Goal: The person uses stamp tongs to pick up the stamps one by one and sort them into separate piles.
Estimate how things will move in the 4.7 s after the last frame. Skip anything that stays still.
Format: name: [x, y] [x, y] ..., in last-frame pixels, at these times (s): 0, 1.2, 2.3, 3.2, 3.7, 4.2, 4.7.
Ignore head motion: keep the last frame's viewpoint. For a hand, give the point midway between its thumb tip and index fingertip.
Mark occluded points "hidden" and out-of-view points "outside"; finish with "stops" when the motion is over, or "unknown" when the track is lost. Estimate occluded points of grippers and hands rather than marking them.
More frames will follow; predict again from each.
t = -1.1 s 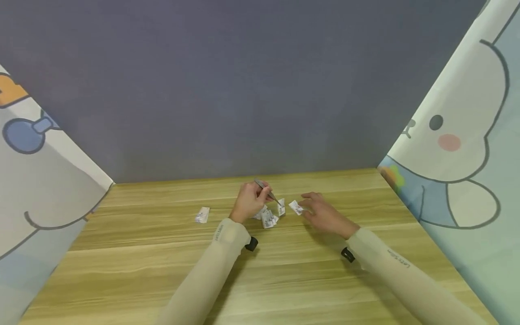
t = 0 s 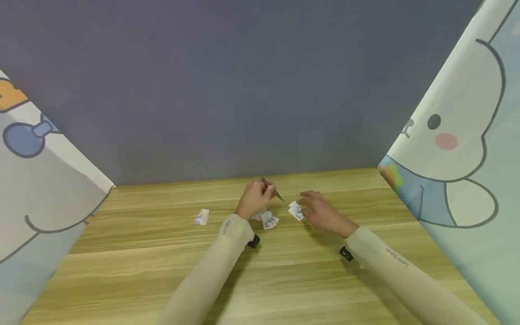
metal stamp tongs: [273, 190] [241, 196] [249, 200] [250, 200] [253, 202] [253, 202] [249, 200]
left hand: [275, 190] [243, 197] [251, 200] [252, 199] [255, 201] [255, 201] [252, 199]
right hand: [301, 209] [273, 218] [271, 234] [270, 235] [270, 236] [270, 237] [272, 232]

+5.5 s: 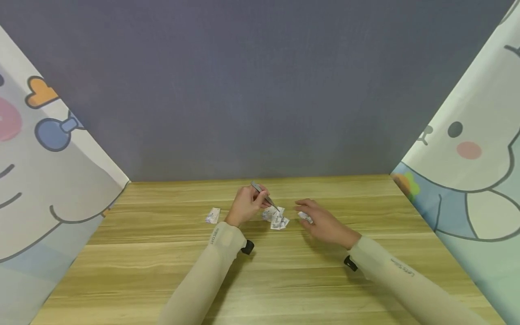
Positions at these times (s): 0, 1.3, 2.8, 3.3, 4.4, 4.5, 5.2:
metal stamp tongs: [266, 197] [293, 198] [261, 197] [258, 200] stops
white printed stamp: [278, 216] [307, 215] hidden [309, 218] stops
left hand: [269, 196] [298, 197] [263, 196] [259, 200] stops
right hand: [297, 217] [316, 207] [292, 224] [279, 235] [279, 239] stops

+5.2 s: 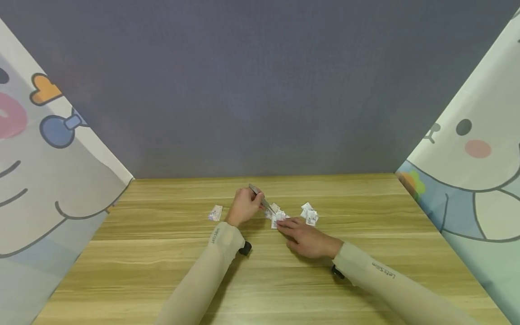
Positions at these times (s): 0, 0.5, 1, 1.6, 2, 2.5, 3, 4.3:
metal stamp tongs: [262, 199] [264, 201] [262, 198] [264, 196] [276, 194] [281, 197] [274, 196] [273, 198]
white printed stamp: hidden hidden [279, 217] [285, 218] [291, 217] [298, 218] hidden [288, 217]
left hand: [263, 198] [265, 199] [265, 198] [266, 194] [279, 194] [285, 196] [275, 195] [275, 197]
right hand: [281, 238] [281, 238] [284, 231] [293, 218] [307, 213] [311, 215] [291, 231] [289, 237]

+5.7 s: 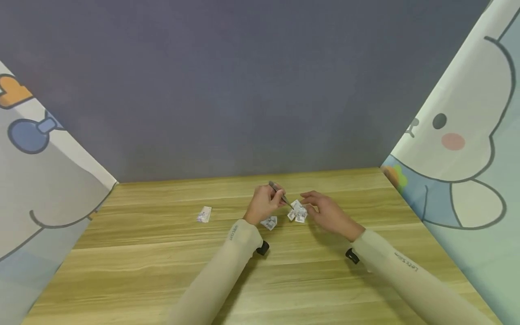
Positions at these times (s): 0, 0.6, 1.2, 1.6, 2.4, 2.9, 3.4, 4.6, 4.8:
metal stamp tongs: [281, 195] [279, 195] [253, 195] [247, 198] [251, 198] [254, 201] [255, 201] [275, 195] [285, 195]
white printed stamp: hidden hidden [266, 221] [266, 217] [267, 217] [267, 217] [267, 217] [289, 216] [296, 217]
left hand: [286, 194] [282, 193] [255, 194] [247, 196] [250, 198] [255, 199] [257, 200] [279, 194] [288, 194]
right hand: [304, 207] [305, 209] [276, 228] [271, 232] [271, 234] [271, 235] [272, 234] [305, 209] [310, 207]

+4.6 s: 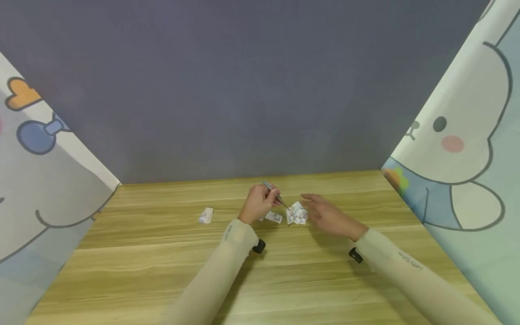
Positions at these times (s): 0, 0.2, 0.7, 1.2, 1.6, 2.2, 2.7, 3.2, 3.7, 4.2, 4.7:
metal stamp tongs: [276, 196] [285, 196] [282, 197] [255, 194] [244, 195] [237, 197] stops
white printed stamp: [290, 217] [297, 218] [300, 223] hidden hidden hidden hidden hidden hidden hidden hidden
left hand: [280, 195] [289, 195] [284, 196] [257, 194] [244, 194] [236, 197] stops
right hand: [305, 210] [310, 208] [308, 210] [289, 221] [275, 228] [258, 226] [262, 231] stops

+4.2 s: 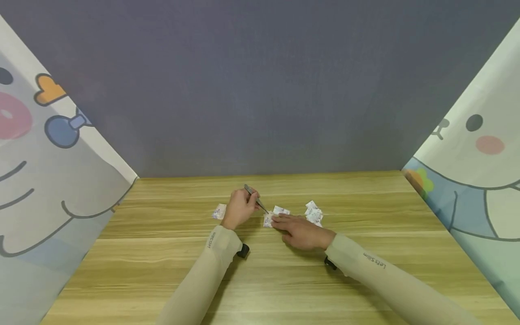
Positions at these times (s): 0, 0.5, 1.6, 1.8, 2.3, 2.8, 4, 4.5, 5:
metal stamp tongs: [257, 200] [254, 197] [214, 190] [203, 190] [195, 193] [213, 191] [259, 198] [260, 196] [264, 195]
cream and lilac stamp: [268, 219] [268, 218] [234, 208] [222, 209] stops
left hand: [257, 198] [254, 195] [212, 188] [200, 188] [191, 191] [212, 190] [258, 196] [260, 194] [264, 192]

